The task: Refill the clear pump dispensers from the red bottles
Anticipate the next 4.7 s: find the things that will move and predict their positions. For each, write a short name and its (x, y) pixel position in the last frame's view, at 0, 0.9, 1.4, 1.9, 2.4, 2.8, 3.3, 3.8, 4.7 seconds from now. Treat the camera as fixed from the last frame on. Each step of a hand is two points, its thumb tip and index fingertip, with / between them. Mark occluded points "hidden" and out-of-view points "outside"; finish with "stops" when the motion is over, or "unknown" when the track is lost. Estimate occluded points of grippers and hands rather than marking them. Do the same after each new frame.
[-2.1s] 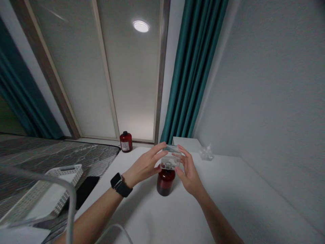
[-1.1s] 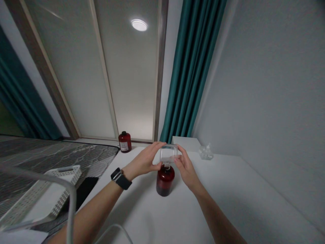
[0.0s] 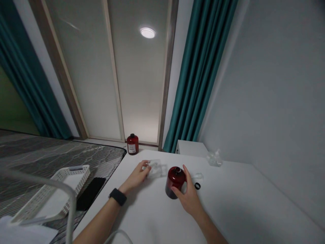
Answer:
clear square dispenser bottle: (155, 169) (152, 168) (153, 168) (154, 169) (155, 172) (155, 175) (158, 198) (163, 206) (163, 206)
white pump head with tube: (198, 176) (198, 176) (198, 176) (202, 176) (200, 173) (202, 171) (207, 178) (181, 193) (167, 202)
left hand: (150, 166)/(151, 163) (152, 172)/(149, 161) (153, 172)/(150, 161) (153, 173)/(151, 162) (152, 176)/(152, 164) (152, 181)/(153, 164) (156, 205)/(160, 183) (160, 215)/(164, 190) (160, 218)/(165, 196)
right hand: (174, 187)/(182, 166) (175, 185)/(181, 167) (204, 177)/(197, 171) (200, 178)/(199, 174) (196, 174)/(196, 170) (202, 172)/(206, 167) (211, 178)/(211, 167) (182, 193)/(184, 186) (167, 207)/(171, 187)

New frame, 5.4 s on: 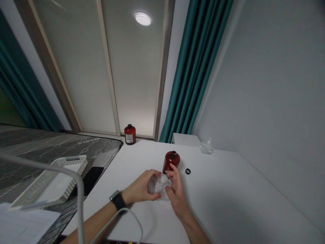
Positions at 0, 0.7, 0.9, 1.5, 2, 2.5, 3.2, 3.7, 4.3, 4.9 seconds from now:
clear square dispenser bottle: (159, 185) (159, 185) (159, 184) (159, 184) (159, 185) (160, 185) (160, 184) (155, 174) (142, 157) (141, 156)
white pump head with tube: (164, 179) (163, 179) (162, 179) (163, 179) (162, 179) (162, 181) (162, 179) (157, 169) (143, 152) (141, 150)
left hand: (156, 196)/(161, 176) (156, 196)/(160, 177) (156, 196)/(160, 176) (156, 195)/(161, 176) (156, 197)/(159, 178) (157, 197)/(158, 180) (158, 196)/(157, 180) (153, 181)/(152, 167) (141, 160)/(140, 149) (140, 152)/(139, 140)
right hand: (166, 184)/(171, 165) (164, 187)/(169, 167) (164, 185)/(169, 166) (163, 184)/(166, 168) (163, 184)/(161, 173) (163, 184)/(161, 174) (164, 183)/(165, 173) (168, 182)/(169, 172) (167, 184)/(166, 175) (166, 185)/(165, 174)

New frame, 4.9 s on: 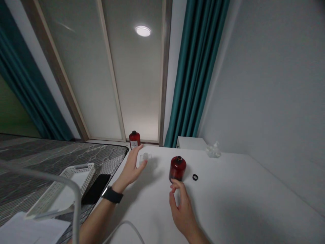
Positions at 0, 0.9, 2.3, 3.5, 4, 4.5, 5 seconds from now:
black bottle cap: (195, 177) (195, 177) (175, 165) stops
left hand: (145, 159)/(143, 146) (178, 176)/(175, 158) (173, 182)/(171, 163) (172, 181)/(174, 165) stops
right hand: (173, 192)/(171, 181) (194, 178)/(193, 176) (178, 166)/(176, 164) (178, 169)/(178, 163) (178, 169)/(178, 163) stops

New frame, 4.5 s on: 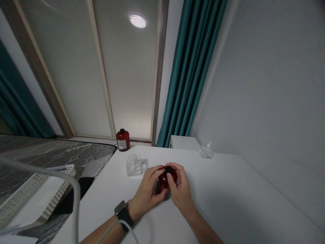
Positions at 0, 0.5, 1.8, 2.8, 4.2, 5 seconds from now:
red bottle with white label: (166, 180) (166, 179) (164, 179) (165, 176) (150, 145) (149, 144)
black bottle cap: (169, 169) (168, 169) (166, 167) (167, 163) (151, 135) (150, 134)
left hand: (163, 187)/(165, 170) (163, 187)/(165, 172) (157, 181)/(161, 167) (159, 179)/(162, 167) (130, 176)/(137, 175) (112, 159)/(109, 153)
right hand: (169, 173)/(168, 165) (170, 172)/(169, 165) (174, 170)/(172, 159) (167, 174)/(172, 163) (149, 140)/(152, 133) (138, 164)/(140, 150)

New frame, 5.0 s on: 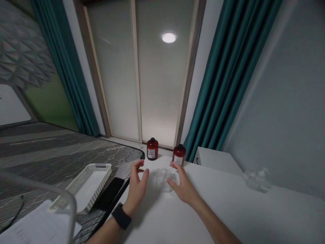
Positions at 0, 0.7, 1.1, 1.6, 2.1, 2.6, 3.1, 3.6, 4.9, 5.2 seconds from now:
clear square dispenser bottle: (163, 180) (167, 179) (167, 179) (197, 185) (206, 190) (213, 194) (213, 194) (213, 194) (199, 172) (202, 172)
white pump head with tube: (164, 173) (169, 172) (169, 173) (197, 177) (205, 181) (209, 184) (209, 184) (209, 184) (201, 162) (202, 163)
red bottle with white label: (152, 150) (153, 149) (153, 148) (172, 178) (181, 194) (190, 199) (191, 205) (193, 206) (187, 200) (187, 200)
black bottle cap: (153, 140) (153, 139) (152, 139) (171, 164) (183, 183) (196, 193) (205, 203) (206, 205) (196, 195) (196, 194)
left hand: (146, 168)/(143, 162) (158, 145)/(150, 138) (157, 146)/(150, 138) (174, 176)/(167, 161) (184, 200)/(177, 177) (195, 212)/(190, 183) (191, 216)/(196, 190) (191, 217)/(196, 189) (188, 213)/(188, 183) (188, 212)/(188, 183)
right hand: (169, 179)/(171, 162) (168, 185)/(169, 169) (168, 185)/(169, 168) (197, 189)/(199, 172) (204, 194)/(209, 178) (204, 204)/(199, 189) (203, 205)/(197, 201) (207, 207)/(209, 188) (201, 170)/(201, 165) (204, 175)/(204, 163)

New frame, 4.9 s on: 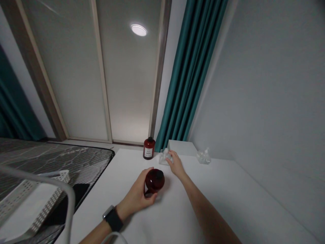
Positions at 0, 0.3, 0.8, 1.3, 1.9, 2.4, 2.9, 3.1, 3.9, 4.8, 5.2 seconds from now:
red bottle with white label: (154, 182) (153, 182) (156, 183) (155, 182) (154, 181) (150, 178) (150, 176) (152, 172) (157, 168) (159, 165) (159, 165)
black bottle cap: (159, 176) (160, 174) (165, 177) (165, 177) (163, 176) (167, 173) (167, 177) (169, 177) (168, 177) (171, 175) (171, 175)
left hand: (154, 192)/(154, 168) (154, 191)/(154, 168) (153, 192)/(157, 169) (153, 192)/(157, 170) (153, 192)/(155, 168) (152, 182)/(148, 163) (149, 176)/(149, 162) (146, 172)/(149, 161) (156, 173)/(154, 155) (160, 188)/(168, 184) (161, 188)/(168, 186)
right hand: (167, 158)/(167, 153) (169, 161)/(169, 152) (164, 179)/(161, 176) (164, 179)/(159, 173) (165, 179)/(158, 173) (166, 176)/(163, 172) (168, 178)/(168, 179) (169, 179)/(166, 173) (170, 181)/(165, 171) (202, 155)/(209, 154) (201, 155)/(208, 153)

